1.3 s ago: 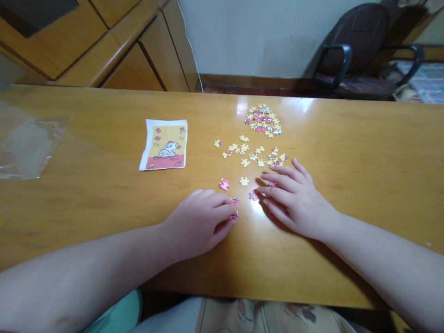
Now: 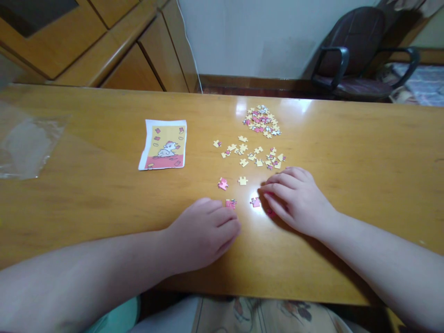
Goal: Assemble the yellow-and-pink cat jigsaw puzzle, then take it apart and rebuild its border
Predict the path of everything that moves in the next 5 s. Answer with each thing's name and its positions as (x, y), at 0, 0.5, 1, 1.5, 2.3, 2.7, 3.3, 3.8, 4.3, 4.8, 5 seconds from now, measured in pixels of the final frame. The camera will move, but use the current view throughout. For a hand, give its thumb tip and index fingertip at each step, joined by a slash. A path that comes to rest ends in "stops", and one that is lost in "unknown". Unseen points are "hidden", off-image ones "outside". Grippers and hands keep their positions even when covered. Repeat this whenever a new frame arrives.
pink edge puzzle piece with dark marks: (255, 202) (257, 199) (259, 201) (260, 208) (262, 210) (266, 210) stops
bright pink puzzle piece: (223, 184) (223, 184) (223, 184) (223, 184) (223, 184) (223, 184) (223, 184) (223, 184) (222, 183) (229, 174) (229, 173)
left hand: (237, 232)/(236, 230) (290, 276)/(291, 248) (279, 287)/(281, 238) (275, 286)/(275, 239) (275, 285)/(276, 239) (274, 284)/(276, 239) (275, 282)/(276, 239) (276, 279)/(276, 238) stops
right hand: (266, 197)/(260, 193) (259, 204)/(259, 203) (260, 201)/(261, 200) (264, 211)/(260, 209) (260, 212)/(261, 211) (266, 204)/(265, 202) (284, 180)/(278, 195) (266, 197)/(256, 193) (224, 183)/(224, 181) (233, 176)/(237, 174) (232, 174)/(236, 174)

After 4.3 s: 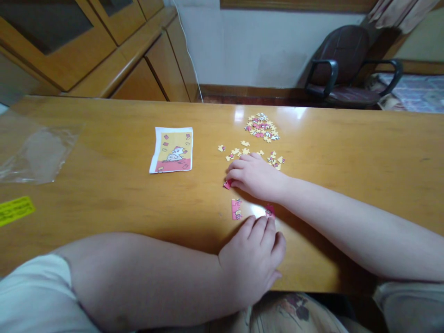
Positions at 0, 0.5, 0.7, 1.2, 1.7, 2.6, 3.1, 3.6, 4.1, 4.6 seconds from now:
bright pink puzzle piece: (227, 184) (233, 176) (234, 174) (237, 176) stops
pink edge puzzle piece: (273, 182) (273, 182) (273, 182) (273, 182) (273, 182) (273, 182) (273, 182) (273, 182) (271, 182) (263, 181)
left hand: (281, 274)/(280, 235) (281, 273)/(280, 235) (281, 273)/(280, 235) (282, 273)/(280, 235) (282, 274)/(280, 235) (282, 275)/(280, 236) (282, 275)/(280, 236) (281, 277)/(279, 235) (284, 275)/(282, 239) (290, 285)/(288, 266)
right hand: (229, 184)/(228, 183) (237, 178)/(240, 176) (236, 176)/(240, 175) (243, 175)/(242, 176) (267, 193)/(269, 194) (269, 202)/(267, 205) (276, 174)/(273, 179) (280, 175)/(275, 178) (275, 187)/(267, 183) (263, 185)/(262, 181)

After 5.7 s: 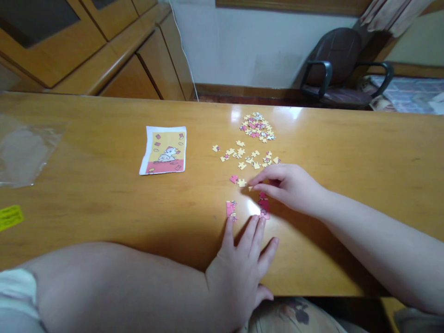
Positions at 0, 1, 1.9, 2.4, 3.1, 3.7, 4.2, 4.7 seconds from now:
yellow edge puzzle piece: (250, 188) (230, 198) stops
yellow edge puzzle piece: (241, 183) hidden (244, 182) (265, 196) stops
right hand: (255, 186)/(251, 187) (233, 196)/(229, 197) (248, 183)/(242, 182) (268, 201)/(268, 206) (265, 198)/(262, 201) (264, 195)/(261, 200) (263, 179)/(259, 179) (260, 187)/(257, 187)

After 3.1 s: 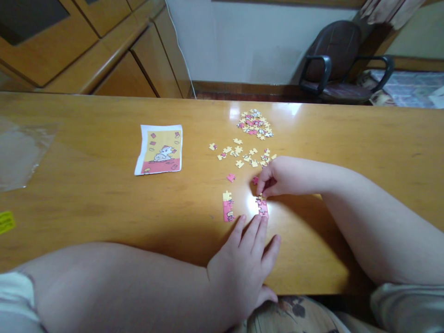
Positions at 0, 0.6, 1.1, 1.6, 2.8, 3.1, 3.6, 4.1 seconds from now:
pink edge puzzle piece: (256, 180) (256, 180) (257, 181) (256, 185) (243, 212) (239, 216) stops
left hand: (279, 299)/(278, 237) (278, 298)/(278, 236) (279, 299)/(278, 237) (282, 306)/(281, 245) (273, 307)/(280, 248) stops
right hand: (263, 196)/(260, 199) (262, 193)/(259, 198) (261, 177)/(256, 177) (258, 185)/(255, 185) (249, 211)/(247, 213) (245, 218)/(243, 214) (242, 214)/(243, 216) (240, 216)/(240, 214)

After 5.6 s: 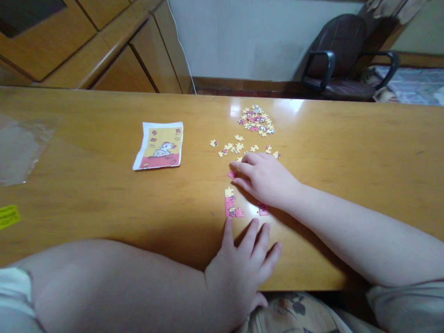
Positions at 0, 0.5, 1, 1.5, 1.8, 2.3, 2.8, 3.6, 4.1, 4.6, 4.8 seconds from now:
bright pink puzzle piece: (232, 174) (236, 176) (239, 179) (246, 169) (257, 200) (254, 211) stops
left hand: (274, 302)/(280, 246) (277, 303)/(279, 246) (290, 318)/(283, 255) outside/(290, 299) (296, 321)/(280, 298) (287, 298)/(268, 270) (288, 298)/(267, 268) (288, 299)/(267, 266) (289, 301)/(267, 268) (287, 298)/(267, 269) (284, 295)/(264, 265)
right hand: (234, 179)/(233, 170) (238, 175)/(236, 176) (242, 179)/(243, 180) (252, 170)/(253, 169) (262, 203)/(264, 205) (259, 212)/(258, 211) (261, 214)/(261, 212) (265, 218)/(262, 220) (276, 183)/(274, 184) (277, 177)/(268, 179) (272, 181)/(272, 180)

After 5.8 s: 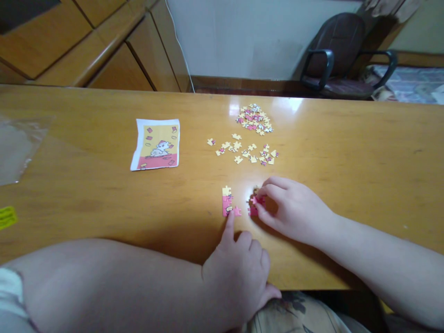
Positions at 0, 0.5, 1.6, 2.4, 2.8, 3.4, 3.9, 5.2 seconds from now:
pink edge puzzle piece: (255, 200) (244, 212) stops
left hand: (282, 296)/(256, 260) (280, 298)/(257, 256) (284, 303)/(258, 264) (284, 297)/(260, 261) (285, 296)/(260, 260) (285, 296)/(260, 260) (284, 296)/(259, 259) (280, 281)/(265, 267)
right hand: (257, 203)/(259, 202) (246, 215)/(247, 214) (256, 215)/(251, 211) (256, 214)/(252, 211) (257, 215)/(254, 214) (255, 214)/(253, 212) (254, 222)/(255, 218) (259, 215)/(250, 191)

